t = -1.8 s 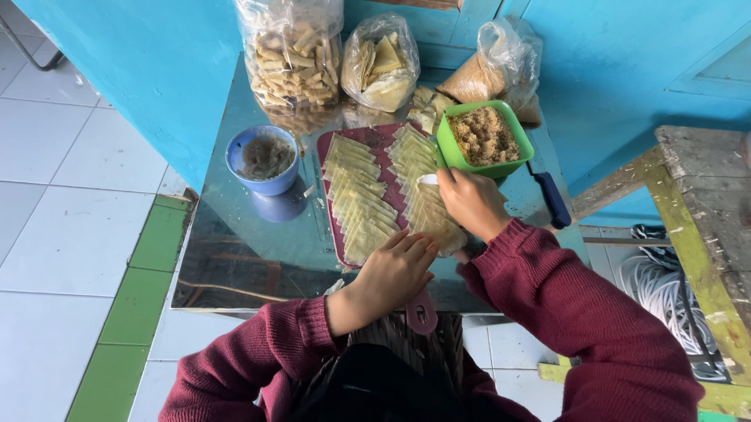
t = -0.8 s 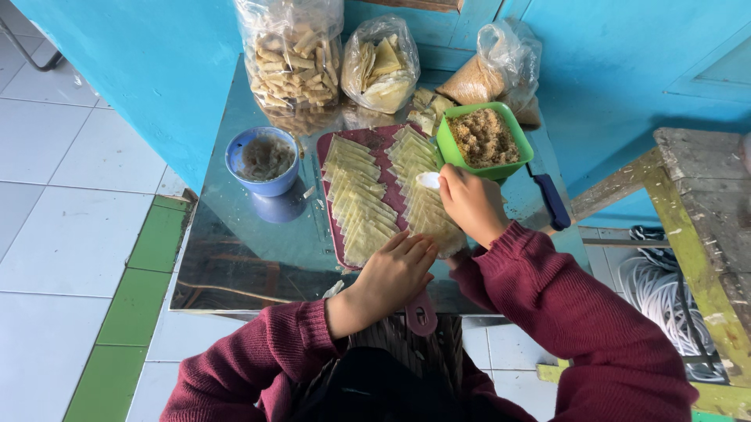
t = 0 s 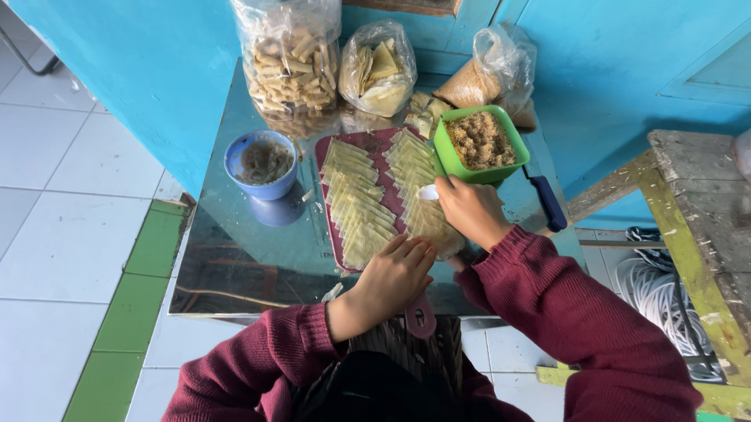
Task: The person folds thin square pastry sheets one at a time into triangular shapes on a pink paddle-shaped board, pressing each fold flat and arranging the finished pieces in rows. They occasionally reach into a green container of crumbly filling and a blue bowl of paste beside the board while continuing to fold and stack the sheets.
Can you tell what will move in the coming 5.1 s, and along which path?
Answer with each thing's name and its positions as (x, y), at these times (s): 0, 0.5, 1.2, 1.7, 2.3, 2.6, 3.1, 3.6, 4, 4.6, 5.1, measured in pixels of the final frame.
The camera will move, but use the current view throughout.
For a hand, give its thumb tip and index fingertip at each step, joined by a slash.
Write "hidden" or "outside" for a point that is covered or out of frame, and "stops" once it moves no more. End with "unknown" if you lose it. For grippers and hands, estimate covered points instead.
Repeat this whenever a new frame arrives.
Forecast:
small white plastic spoon: (429, 192) (425, 180) (426, 174) (374, 173) (310, 139) (305, 141) (334, 162) (318, 183) (370, 153) (429, 172) (427, 176)
blue bowl of paste: (262, 164) (262, 164) (262, 164) (262, 164) (291, 153) (305, 162) (311, 166) (305, 161) (290, 158) (277, 159) (277, 159)
left hand: (427, 282)/(432, 248) (428, 280)/(432, 248) (430, 282)/(432, 252) (325, 232)/(320, 184) (324, 178)/(236, 126) (330, 191)/(272, 129) (329, 195)/(296, 135) (328, 196)/(294, 138) (319, 187)/(244, 132) (390, 223)/(396, 206) (406, 225)/(414, 198)
right hand: (441, 190)/(447, 190) (439, 178)/(444, 176) (444, 177)/(445, 172) (387, 173)/(378, 162) (317, 129)/(315, 123) (321, 137)/(309, 131) (336, 150)/(332, 149) (327, 172)/(322, 175) (393, 144)/(384, 146) (445, 176)/(447, 173) (443, 181)/(447, 176)

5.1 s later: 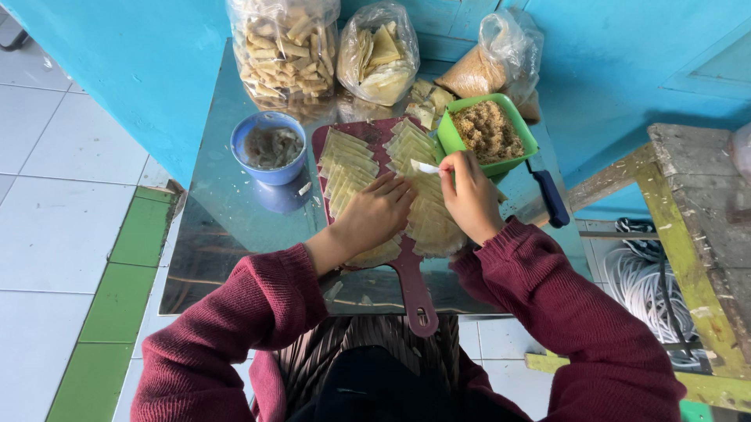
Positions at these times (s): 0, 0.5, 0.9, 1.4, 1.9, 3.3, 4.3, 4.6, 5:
small white plastic spoon: (426, 168) (432, 168) (436, 169) (442, 170) (435, 170) (424, 154) (427, 159) (422, 153) (421, 139)
right hand: (442, 173)/(447, 168) (452, 189)/(446, 184) (459, 191)/(444, 178) (451, 171)/(454, 162) (446, 169)/(450, 162) (435, 149)/(441, 146) (441, 160)/(440, 155) (438, 159)/(437, 151) (437, 146)/(439, 131)

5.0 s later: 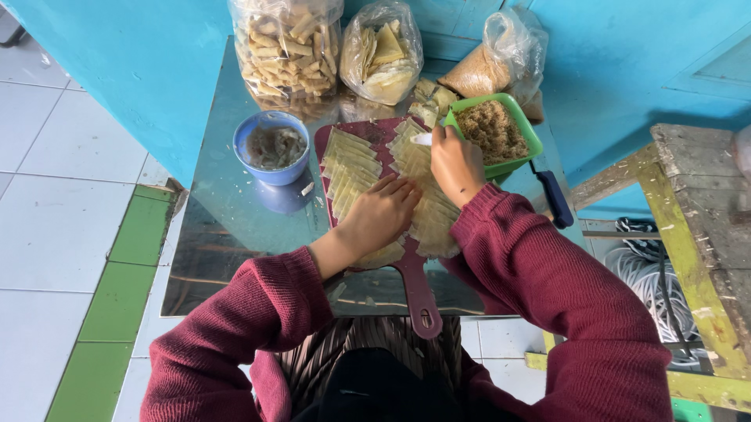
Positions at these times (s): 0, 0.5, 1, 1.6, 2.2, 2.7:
right hand: (440, 146)/(442, 130) (436, 146)/(439, 144) (438, 148)/(434, 139) (430, 127)/(431, 120) stops

